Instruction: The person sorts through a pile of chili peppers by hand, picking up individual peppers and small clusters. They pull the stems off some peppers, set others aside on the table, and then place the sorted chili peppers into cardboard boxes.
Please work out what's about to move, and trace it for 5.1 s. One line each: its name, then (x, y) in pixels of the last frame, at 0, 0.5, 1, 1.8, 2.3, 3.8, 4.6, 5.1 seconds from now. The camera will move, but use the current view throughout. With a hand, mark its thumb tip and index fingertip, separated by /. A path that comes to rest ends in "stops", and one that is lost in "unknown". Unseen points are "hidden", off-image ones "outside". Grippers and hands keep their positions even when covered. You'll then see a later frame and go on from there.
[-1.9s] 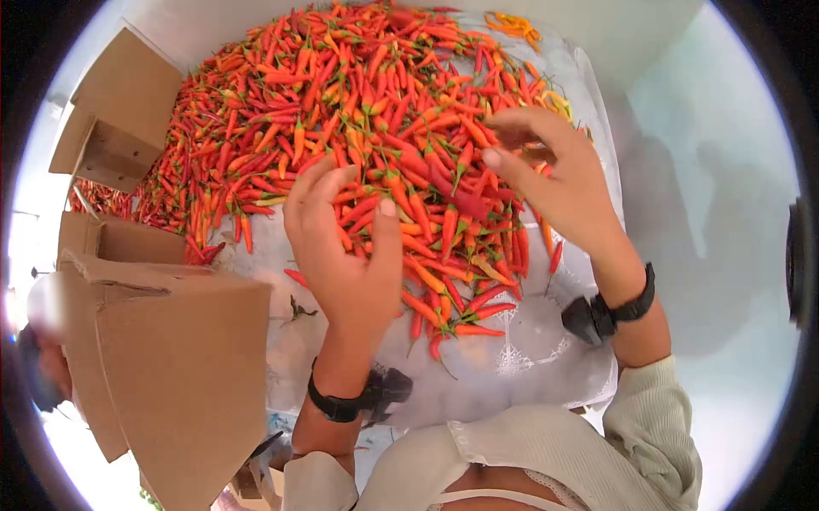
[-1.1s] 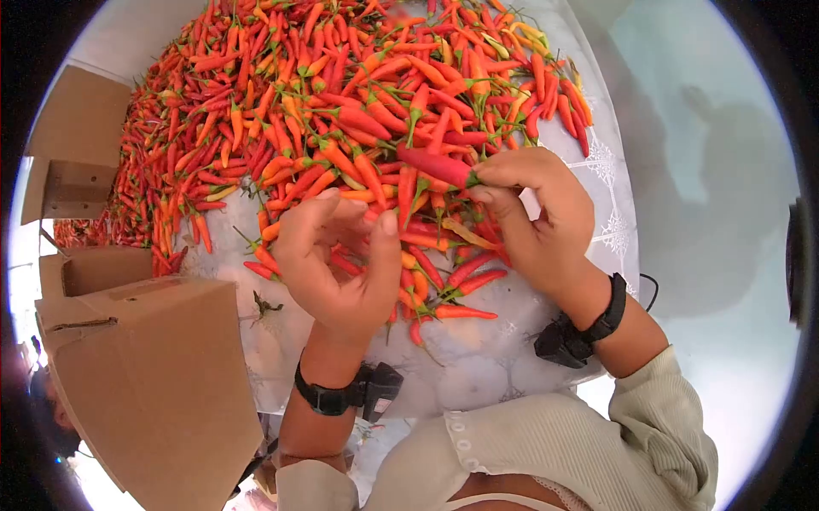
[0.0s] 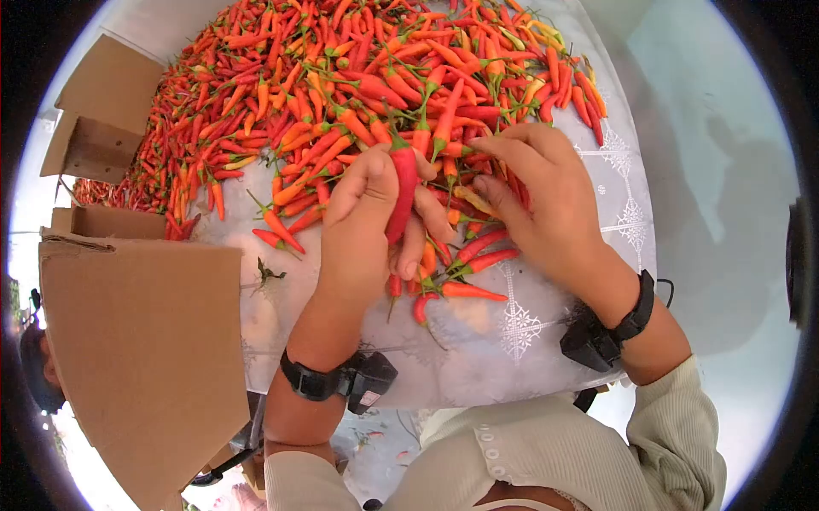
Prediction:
large dark red chili pepper: (402, 192) (393, 203) (338, 168) (378, 179) (383, 152) (410, 177) (510, 151) (553, 142)
bunch of red-orange chili peppers: hidden hidden (469, 111) (432, 191) (439, 197) (445, 199) (345, 179) (396, 190)
left hand: (367, 148)/(422, 169) (371, 149)/(416, 161) (357, 143)/(336, 139) (338, 145)/(397, 137) (376, 148)/(363, 124) (449, 187)/(414, 134) (369, 155)/(365, 155) (439, 178)/(413, 163)
right hand: (490, 182)/(488, 149) (487, 162)/(486, 134) (502, 134)/(493, 115) (467, 135)/(463, 141) (477, 133)/(465, 147) (476, 144)/(465, 154) (486, 134)/(477, 104) (442, 205)/(436, 157)

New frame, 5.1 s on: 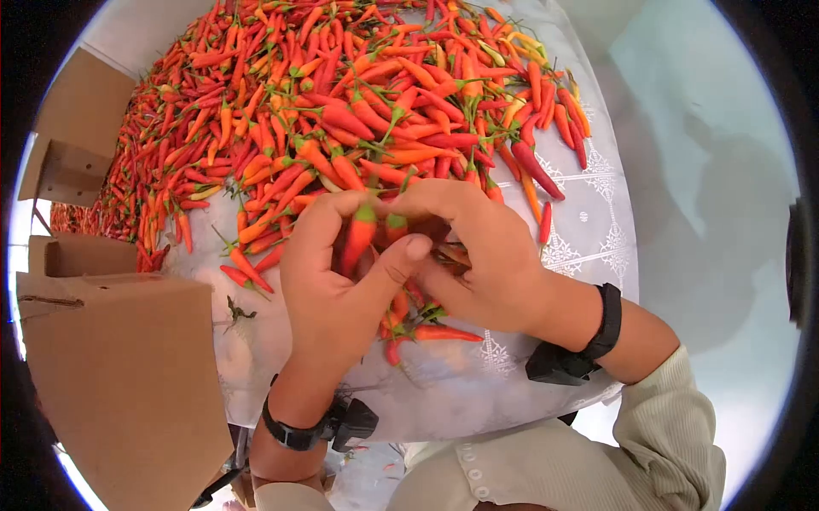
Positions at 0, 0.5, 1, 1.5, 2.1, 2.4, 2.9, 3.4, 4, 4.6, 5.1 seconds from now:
bunch of red-orange chili peppers: (361, 240) (298, 220) (259, 224) (330, 231) (280, 223) (273, 225) (262, 225) (249, 231) (256, 228) (244, 230) (233, 234)
withered yellow chili pepper: (453, 252) (453, 252) (453, 252) (446, 232) (435, 205) hidden hidden hidden hidden hidden hidden
small red chili pepper: hidden hidden hidden hidden hidden hidden hidden (410, 194) (534, 88) hidden hidden
left hand: (407, 228)/(379, 207) (264, 199)/(296, 182) (284, 186)/(287, 177) (370, 220)/(347, 192) (306, 190)/(308, 184) (297, 193)/(291, 182) (298, 192)/(288, 189) (280, 193)/(275, 193) (288, 193)/(284, 196) (275, 195)/(268, 202) (255, 203)/(254, 192)
right hand: (412, 254)/(403, 206) (456, 186)/(468, 174) (443, 202)/(441, 179) (430, 237)/(450, 203) (454, 203)/(464, 190) (538, 111)/(552, 93) (424, 253)/(421, 226) (441, 201)/(441, 202) (560, 117)/(563, 86) (489, 159)/(487, 130) (488, 145)/(496, 129)

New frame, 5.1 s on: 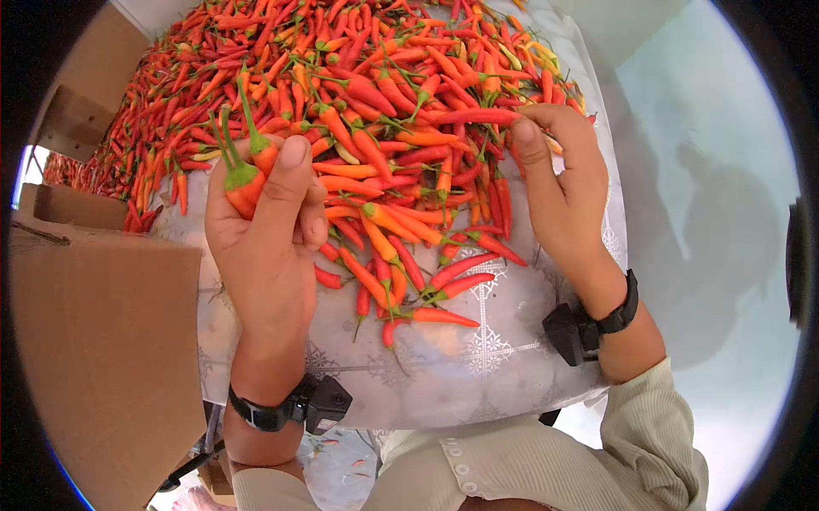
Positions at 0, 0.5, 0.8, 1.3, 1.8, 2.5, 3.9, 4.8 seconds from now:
bunch of red-orange chili peppers: (253, 176) (342, 217) (284, 179) (261, 177) (277, 178) (346, 203) (377, 208) (333, 192)
long red chili pepper: (471, 116) (412, 203) (310, 159) hidden hidden hidden hidden hidden
left hand: (285, 146)/(283, 138) (413, 216)/(401, 182) (330, 149)/(330, 132) (304, 133)/(304, 144) (325, 143)/(319, 141) (398, 188)/(370, 157) (421, 212)/(399, 174) (393, 178)/(376, 149)
right hand: (508, 132)/(516, 120) (438, 206)/(447, 180) (411, 237)/(415, 207) (417, 235)/(437, 216) (414, 267)/(411, 248) (449, 223)/(442, 207) (436, 231)/(439, 202) (447, 198)/(442, 173)

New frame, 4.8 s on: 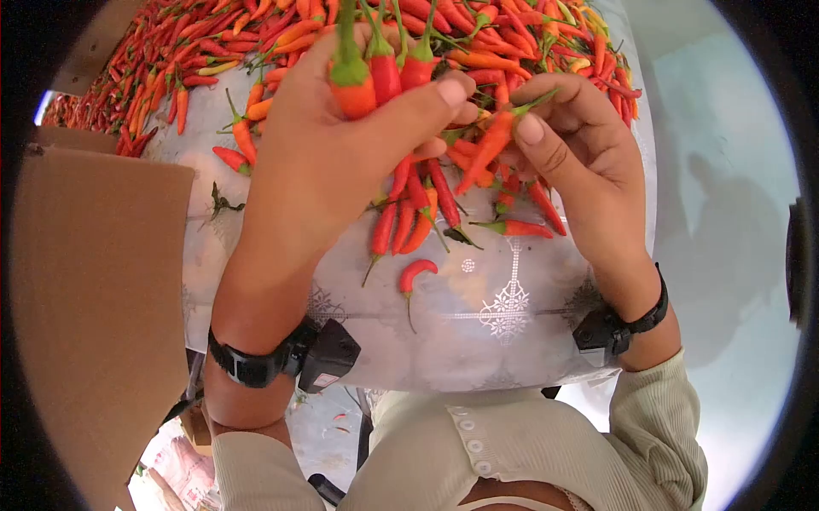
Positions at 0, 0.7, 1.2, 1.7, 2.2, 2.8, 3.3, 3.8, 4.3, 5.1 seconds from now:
bunch of red-orange chili peppers: (379, 87) (384, 79) (351, 67) (316, 56) (313, 58) (356, 60) (287, 46) (346, 58) (348, 59) (432, 114)
curved orange chili pepper: (424, 222) (424, 222) (424, 222) (441, 213) (458, 205) (466, 181) (533, 96) stops
left hand: (463, 79)/(440, 48) (427, 62)/(417, 35) (396, 50)/(405, 36) (394, 45)/(379, 37) (390, 47)/(377, 57) (439, 58)/(412, 53) (365, 34)/(347, 29) (420, 53)/(385, 32) (424, 65)/(396, 54) (503, 154)/(458, 71)
right hand: (519, 118)/(510, 94) (494, 232)/(499, 209) (546, 116)/(544, 108) (442, 244)/(426, 214) (472, 221)/(483, 196) (472, 188)/(482, 176) (511, 138)/(523, 104) (488, 153)/(502, 126) (466, 200)/(471, 171) (521, 133)/(525, 118)

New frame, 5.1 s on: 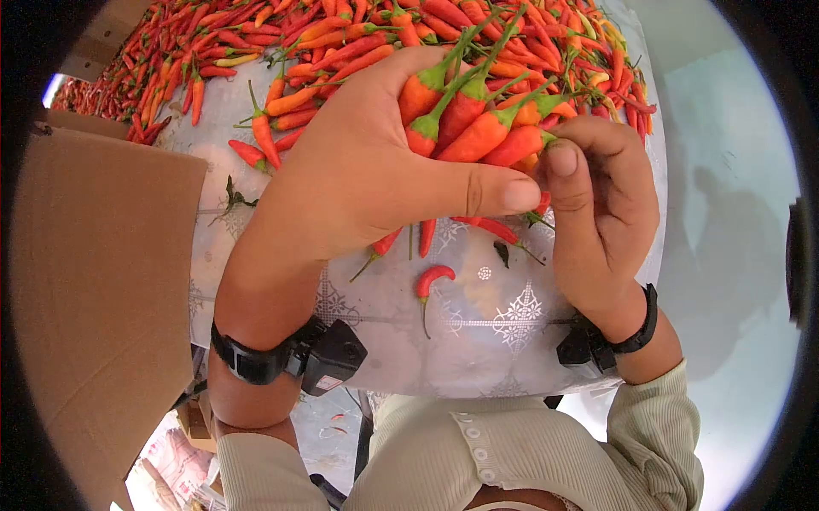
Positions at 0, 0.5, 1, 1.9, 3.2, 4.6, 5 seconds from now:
bunch of red-orange chili peppers: (467, 125) (389, 66) (442, 110) (320, 36) (332, 40) (454, 139) (451, 139)
left hand: (536, 171)/(493, 83) (501, 101)/(461, 74) (511, 153)/(485, 117) (352, 24)/(360, 17) (368, 12)/(373, 36) (514, 178)/(486, 101) (507, 177)/(481, 103)
right hand: (551, 150)/(554, 135) (455, 227)/(430, 213) (538, 156)/(556, 122) (601, 146)/(600, 130) (560, 151)/(548, 126) (552, 144)/(556, 105) (600, 115)/(575, 97)

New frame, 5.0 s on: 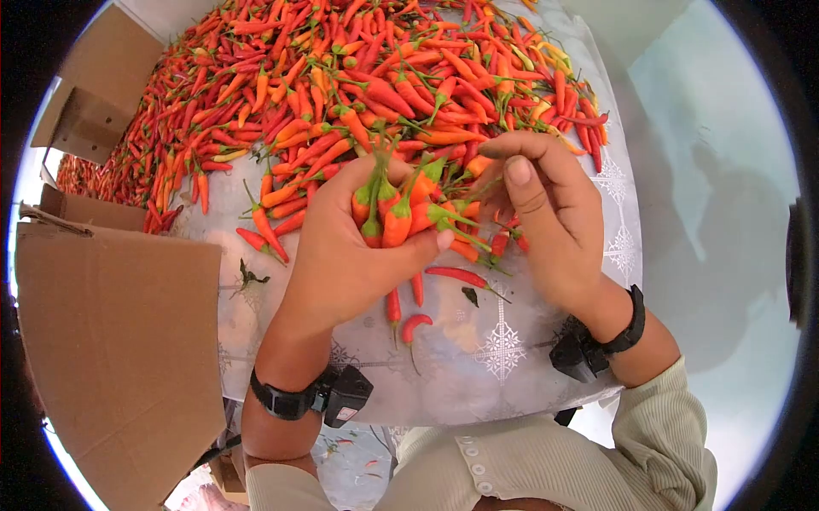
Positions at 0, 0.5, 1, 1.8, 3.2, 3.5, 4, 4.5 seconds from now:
bunch of red-orange chili peppers: (394, 217) (410, 230) (391, 223) (378, 202) (308, 263) (395, 252) (385, 239) (388, 226)
long orange chili pepper: hidden (543, 129) (574, 125) hidden hidden hidden hidden hidden
slim red chili pepper: hidden hidden hidden hidden hidden (464, 217) (475, 190) (485, 201)
left hand: (443, 237)/(414, 181) (452, 258)/(430, 203) (446, 242)/(415, 187) (440, 212)/(406, 187) (284, 211)/(358, 172) (396, 214)/(441, 159) (405, 241)/(442, 159) (426, 224)/(412, 177)
right hand: (504, 167)/(486, 155) (604, 124)/(592, 110) (501, 180)/(491, 173) (592, 126)/(611, 111) (464, 233)/(466, 210) (474, 231)/(483, 197) (480, 191)/(475, 180) (494, 185)/(483, 180)

